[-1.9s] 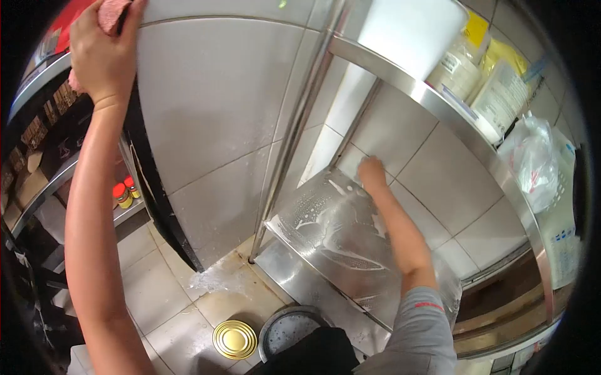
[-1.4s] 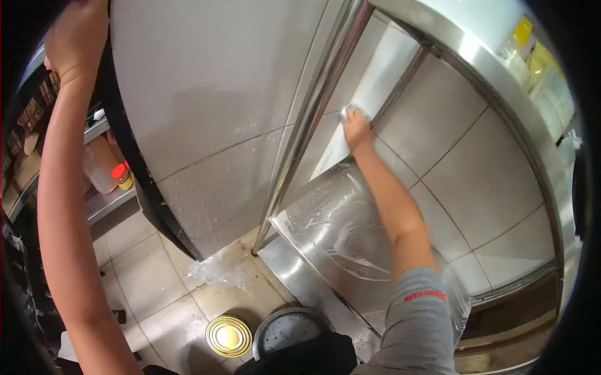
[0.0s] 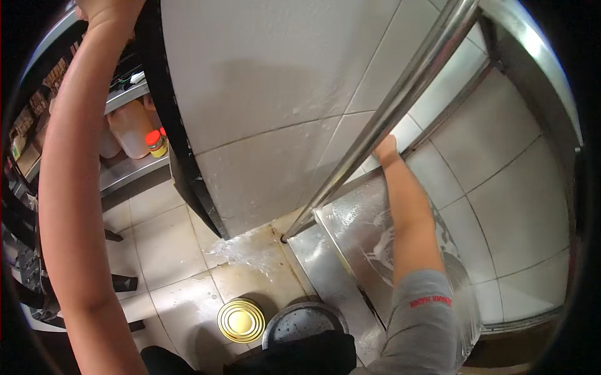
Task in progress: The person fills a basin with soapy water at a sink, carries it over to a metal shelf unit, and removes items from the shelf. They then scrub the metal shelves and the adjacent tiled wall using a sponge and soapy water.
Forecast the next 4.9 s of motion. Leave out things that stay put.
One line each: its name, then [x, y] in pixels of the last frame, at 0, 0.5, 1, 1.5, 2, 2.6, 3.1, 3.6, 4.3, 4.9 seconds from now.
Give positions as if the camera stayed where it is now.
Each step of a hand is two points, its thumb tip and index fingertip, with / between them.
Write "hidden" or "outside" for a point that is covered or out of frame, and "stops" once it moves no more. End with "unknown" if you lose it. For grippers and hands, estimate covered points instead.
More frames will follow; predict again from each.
soapy sponge: hidden [412, 165] [347, 268] [304, 318] [307, 287] [320, 186] [290, 195] [302, 195] [343, 166] hidden
right hand: [374, 138]/[373, 139] [421, 153]/[419, 148] unknown

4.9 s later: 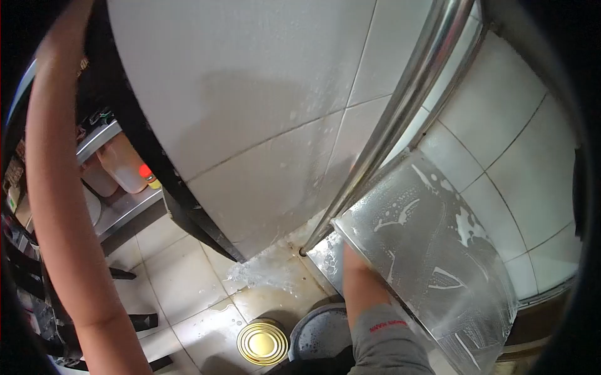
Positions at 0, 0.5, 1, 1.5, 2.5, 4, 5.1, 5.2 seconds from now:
soapy sponge: hidden hidden hidden [255, 216] [303, 169] [398, 343] [397, 331] [409, 360]
pink cloth: hidden hidden hidden hidden hidden hidden [124, 320] [149, 331]
right hand: [350, 189]/[356, 178] [331, 186]/[337, 176] [326, 191]/[333, 182] [258, 223]/[276, 209] [293, 185]/[307, 169] [394, 339]/[396, 328] [395, 334]/[394, 324] [405, 354]/[408, 346]

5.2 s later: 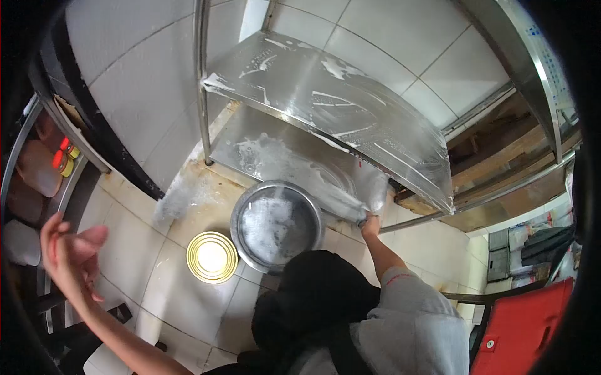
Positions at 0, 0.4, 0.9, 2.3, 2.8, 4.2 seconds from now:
soapy sponge: [363, 219] [317, 196] hidden [362, 197] hidden [390, 183]
pink cloth: [85, 253] [248, 289] [264, 282] [257, 287] [268, 299] [259, 297]
round metal basin: [277, 227] [277, 227] [277, 229] [276, 241] [277, 245] [276, 246]
left hand: [66, 233]/[65, 216] [249, 266]/[244, 265] [257, 262]/[253, 270] [280, 271]/[281, 273] [291, 287]/[288, 274] [284, 288]/[286, 275]
right hand: [355, 215]/[353, 206] [319, 204]/[316, 192] [268, 235]/[260, 227] [355, 194]/[362, 190] [318, 151]/[318, 140] [383, 186]/[389, 177]

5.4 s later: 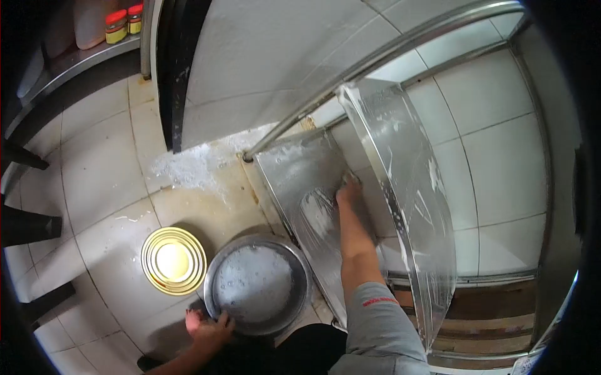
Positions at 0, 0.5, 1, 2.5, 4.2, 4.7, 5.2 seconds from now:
soapy sponge: [348, 180] [307, 134] [286, 174] [281, 170] [318, 265] [345, 301] [369, 295]
pink cloth: [194, 322] [198, 323] [195, 321] [194, 318] [166, 334] outside outside
round metal basin: [257, 284] [258, 290] [259, 286] [256, 285] [251, 309] stops
left hand: [226, 329]/[227, 319] [230, 330]/[233, 319] [228, 327]/[228, 320] [225, 325]/[228, 317] [202, 360]/[226, 336] outside/[174, 369] outside
right hand: [337, 174]/[341, 167] [312, 141]/[311, 131] [297, 183]/[288, 166] [286, 179]/[286, 170] [314, 272]/[320, 262] [338, 301]/[344, 295] [357, 286]/[356, 283]

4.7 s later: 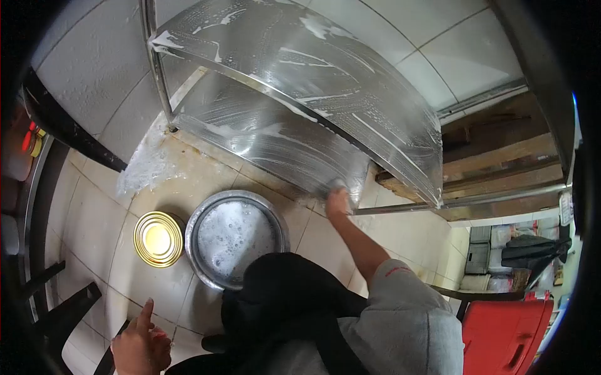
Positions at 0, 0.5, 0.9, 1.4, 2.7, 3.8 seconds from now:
soapy sponge: [335, 188] [358, 171] [310, 142] [366, 179] [179, 31] [362, 52]
pink cloth: [160, 348] [171, 344] [177, 343] [166, 354] [162, 293] hidden
left hand: [157, 331]/[151, 307] [174, 338]/[169, 323] [183, 338]/[176, 326] [167, 352]/[164, 347] [170, 288]/[168, 281] [140, 313]/[146, 326]
right hand: [328, 192]/[331, 183] [340, 169]/[340, 167] [295, 147]/[293, 138] [362, 174]/[362, 174] [193, 52]/[186, 26] [349, 54]/[355, 49]

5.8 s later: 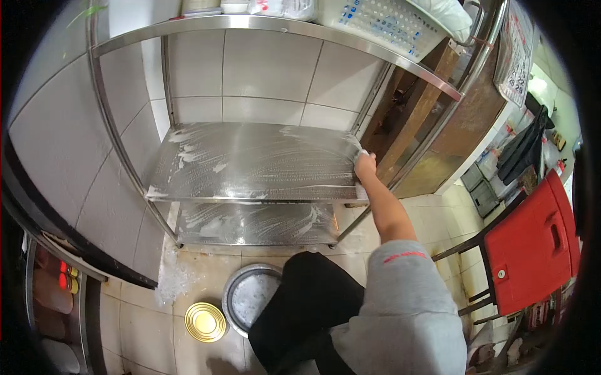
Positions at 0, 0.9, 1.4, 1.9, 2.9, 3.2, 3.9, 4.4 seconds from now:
soapy sponge: hidden [361, 194] [136, 147] [139, 182] [428, 142] [383, 201] [258, 290] [258, 290]
pink cloth: hidden outside outside outside outside outside [222, 369] [223, 371]

